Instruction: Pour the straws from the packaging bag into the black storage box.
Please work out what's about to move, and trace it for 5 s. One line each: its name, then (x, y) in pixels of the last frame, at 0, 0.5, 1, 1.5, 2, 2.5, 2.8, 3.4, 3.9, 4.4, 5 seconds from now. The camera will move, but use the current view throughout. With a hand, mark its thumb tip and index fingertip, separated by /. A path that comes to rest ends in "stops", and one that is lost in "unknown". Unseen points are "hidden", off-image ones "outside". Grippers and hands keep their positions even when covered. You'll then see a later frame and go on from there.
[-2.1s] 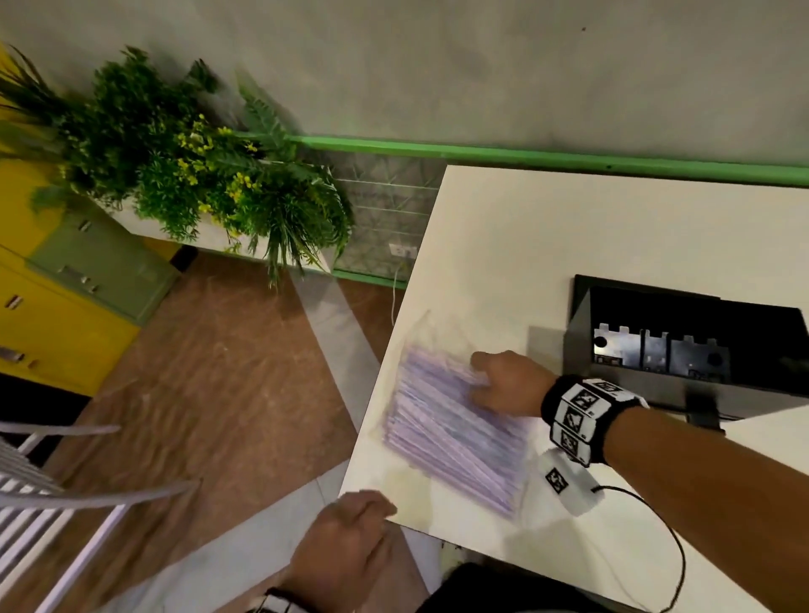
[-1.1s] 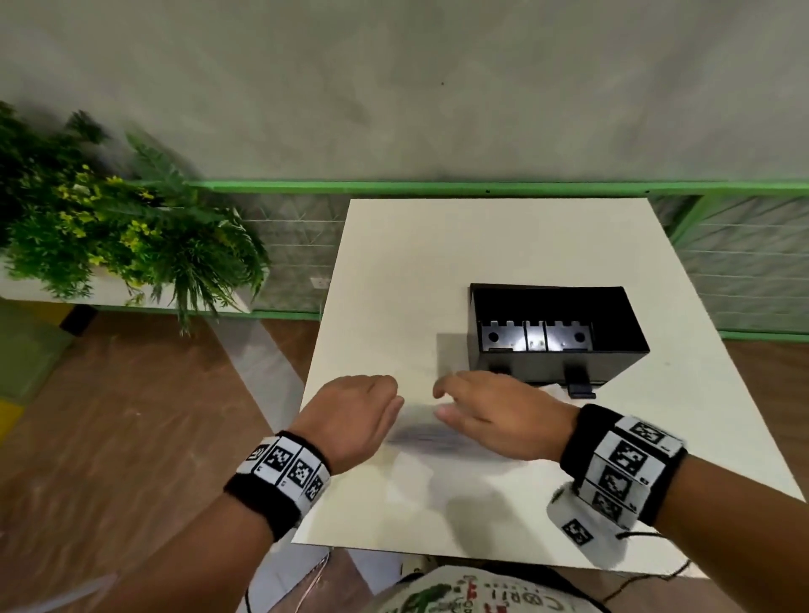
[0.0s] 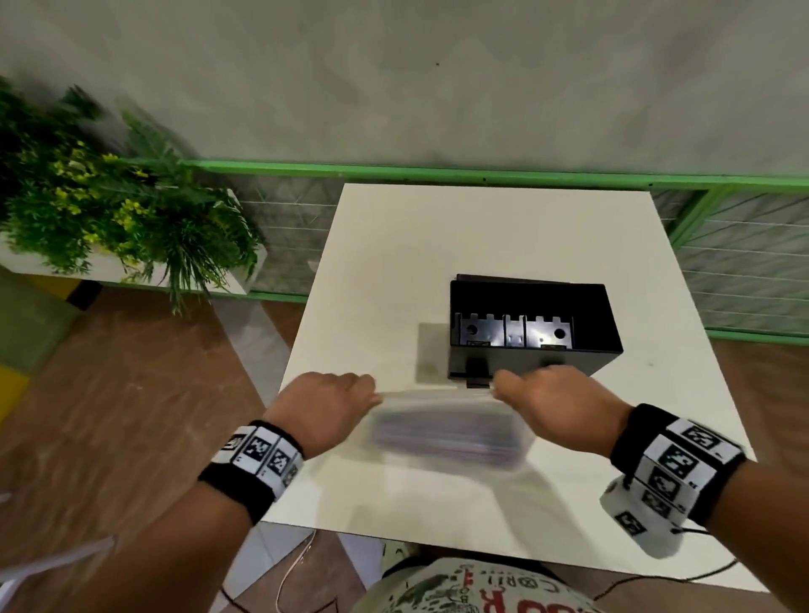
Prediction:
clear plastic bag: (446, 427) (440, 422) (407, 340) (482, 270) (584, 220) (557, 243) (555, 235) (537, 259) (512, 266) (526, 257) (531, 256)
bunch of striped straws: (446, 434) (440, 428) (411, 358) (498, 300) (589, 234) (559, 252) (554, 244) (536, 265) (515, 273) (525, 264) (530, 268)
left hand: (378, 393)/(353, 400) (414, 403)/(410, 394) (375, 316)/(379, 344) (457, 254)/(462, 254) (497, 220)/(501, 215) (515, 260)/(491, 228) (507, 266)/(492, 232) (504, 270)/(479, 235) (492, 278)/(488, 251) (494, 275)/(482, 240) (503, 274)/(482, 238)
right hand: (504, 394)/(514, 395) (453, 390)/(473, 391) (444, 380)/(463, 339) (500, 314)/(493, 290) (610, 249)/(610, 206) (584, 257)/(589, 228) (576, 259)/(583, 232) (560, 272)/(571, 244) (517, 285)/(539, 229) (543, 272)/(556, 242) (551, 266)/(561, 241)

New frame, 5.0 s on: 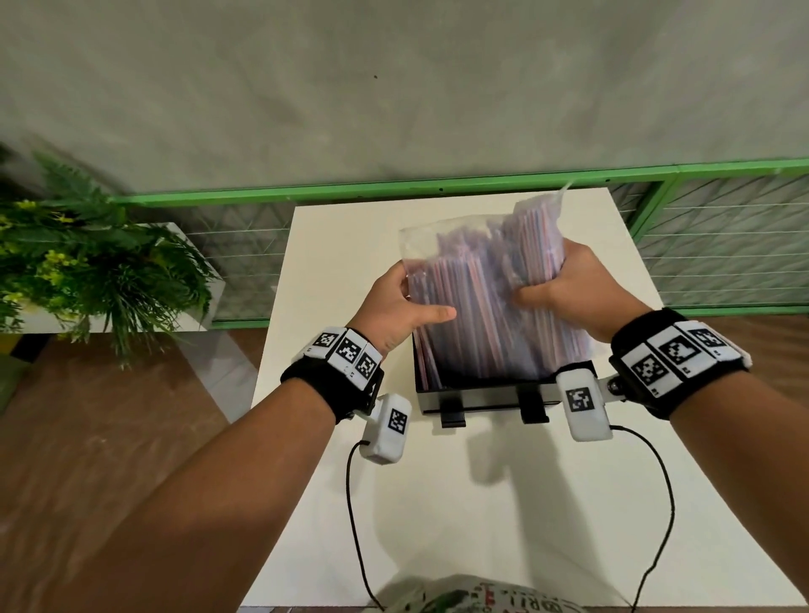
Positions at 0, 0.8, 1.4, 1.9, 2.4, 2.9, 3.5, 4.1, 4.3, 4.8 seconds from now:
clear plastic bag: (490, 291) (493, 282) (500, 279) (504, 284) (502, 285) (507, 285) (507, 297) (514, 293) stops
bunch of striped straws: (490, 303) (492, 301) (499, 301) (501, 306) (498, 307) (499, 307) (498, 317) stops
left hand: (462, 315)/(437, 273) (460, 294)/(444, 268) (449, 283)/(440, 265) (447, 270)/(440, 272) (444, 269)/(437, 274) (446, 265)/(444, 271) (438, 265)/(436, 276) (441, 259)/(445, 270) (446, 261)/(447, 271) (434, 269)/(448, 267)
right hand: (512, 299)/(520, 271) (509, 298)/(510, 269) (514, 293)/(519, 264) (526, 295)/(533, 268) (526, 297)/(529, 266) (526, 294)/(531, 265) (532, 302)/(536, 273) (541, 300)/(547, 272) stops

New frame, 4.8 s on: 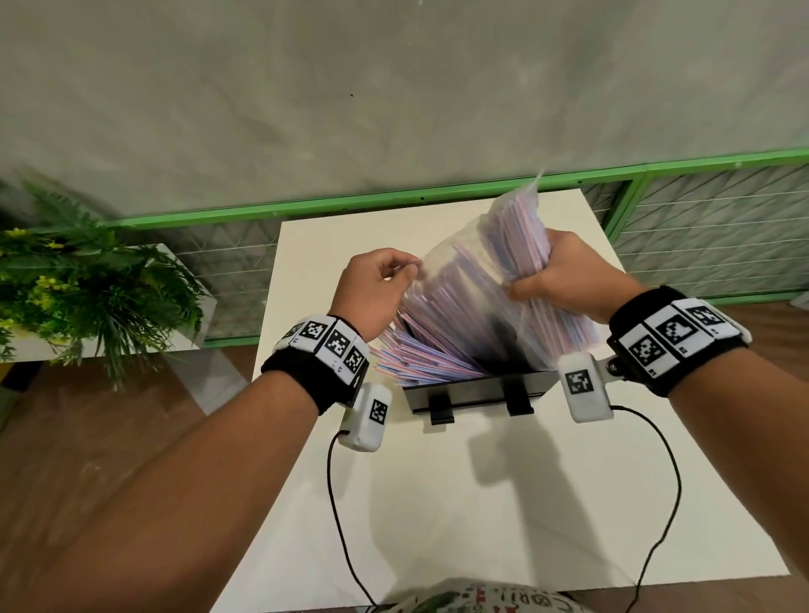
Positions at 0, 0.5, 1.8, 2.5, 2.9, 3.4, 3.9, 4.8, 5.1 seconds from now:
clear plastic bag: (490, 286) (494, 283) (499, 272) (502, 296) (497, 286) (494, 278) (497, 277) (496, 274) (491, 267)
bunch of striped straws: (474, 316) (474, 315) (478, 315) (489, 317) (491, 311) (488, 311) (483, 315) (471, 330) (467, 329)
left hand: (411, 270)/(424, 267) (412, 262)/(419, 261) (405, 258)/(413, 254) (508, 275)/(474, 196) (485, 250)/(474, 231) (478, 240)/(466, 215) (497, 233)/(474, 213) (460, 238)/(466, 220) (453, 224)/(455, 210)
right hand: (509, 291)/(518, 262) (511, 290)/(522, 261) (533, 285)/(539, 255) (508, 296)/(511, 269) (551, 342)/(546, 300) (555, 316)/(563, 305) (562, 300)/(565, 283) (564, 313)/(570, 292) (556, 321)/(560, 303)

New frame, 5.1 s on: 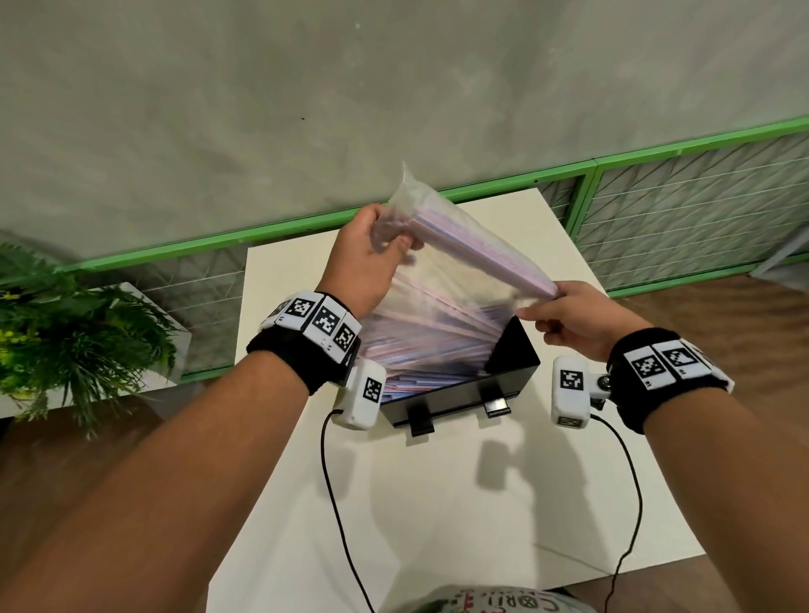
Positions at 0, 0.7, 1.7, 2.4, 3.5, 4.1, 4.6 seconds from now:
left hand: (405, 239)/(405, 225) (394, 232)/(390, 221) (423, 244)/(413, 226) (432, 239)/(424, 219) (412, 231)/(417, 230) (403, 222)/(412, 235) (415, 231)/(414, 242)
right hand: (518, 321)/(521, 303) (513, 301)/(514, 302) (524, 316)/(523, 318) (529, 314)/(526, 314) (571, 280)/(566, 265) (560, 254)/(564, 254) (553, 254)/(552, 261)

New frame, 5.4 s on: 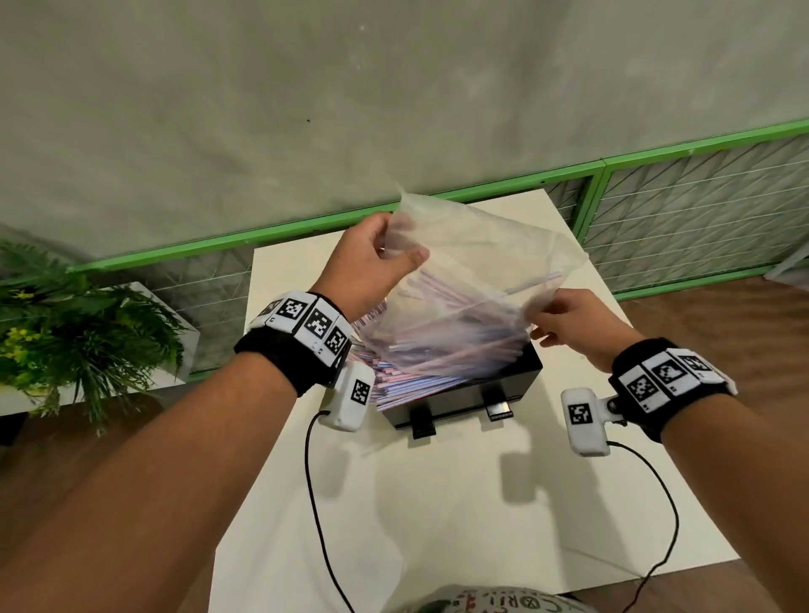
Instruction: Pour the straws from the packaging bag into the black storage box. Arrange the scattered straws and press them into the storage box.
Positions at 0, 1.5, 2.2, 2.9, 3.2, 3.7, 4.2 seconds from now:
clear plastic bag: (470, 281) (474, 263) (472, 254) (306, 232) (139, 438) (269, 447) (277, 419)
bunch of striped straws: (440, 351) (417, 354) stops
left hand: (422, 253)/(416, 231) (422, 277)/(416, 270) (408, 271)/(406, 264) (329, 247)/(336, 258) (156, 434)/(171, 436) (279, 455)/(292, 437) (294, 432)/(282, 390)
right hand: (530, 316)/(525, 317) (530, 326)/(526, 321) (537, 305)/(534, 301) (374, 309)/(353, 300) (476, 344)/(461, 328) (524, 432)/(505, 421) (514, 442)/(499, 434)

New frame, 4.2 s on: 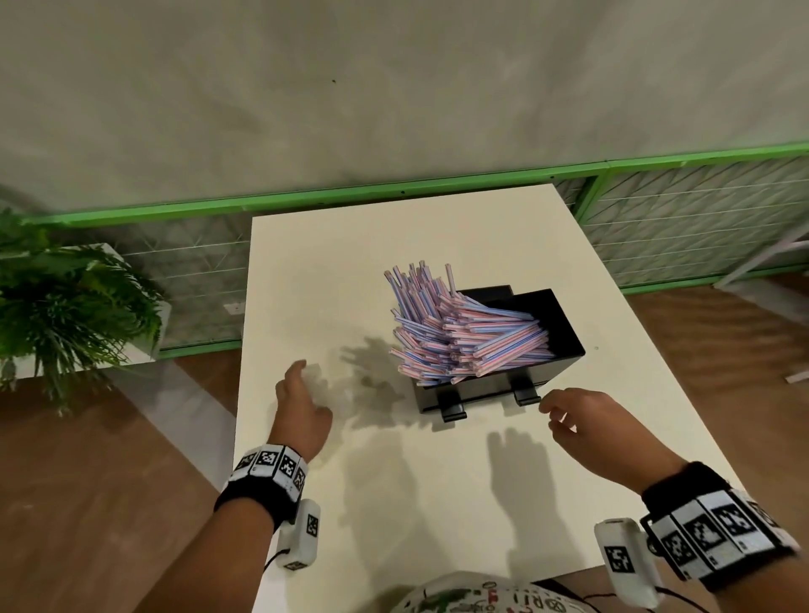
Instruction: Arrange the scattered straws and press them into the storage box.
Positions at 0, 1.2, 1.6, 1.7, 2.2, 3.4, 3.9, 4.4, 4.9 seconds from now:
clear plastic bag: (322, 398) (412, 386) stops
bunch of striped straws: (460, 334) (460, 334) (460, 334) (460, 334) (455, 333) (462, 314) (455, 326) stops
left hand: (319, 414)/(303, 370) (310, 422)/(297, 408) (410, 398)/(389, 376) (413, 381)/(388, 362) (388, 344)/(378, 339) (467, 313)/(465, 313) (413, 305)/(375, 313) (442, 277)/(417, 293) (451, 262)/(408, 250)
right hand: (558, 426)/(542, 418) (567, 377)/(550, 364) (552, 376)/(533, 348) (543, 374)/(527, 337) (521, 371)/(509, 322) (495, 362)/(489, 316) (497, 344)/(503, 303) (495, 351)/(507, 302) (494, 360)/(496, 309)

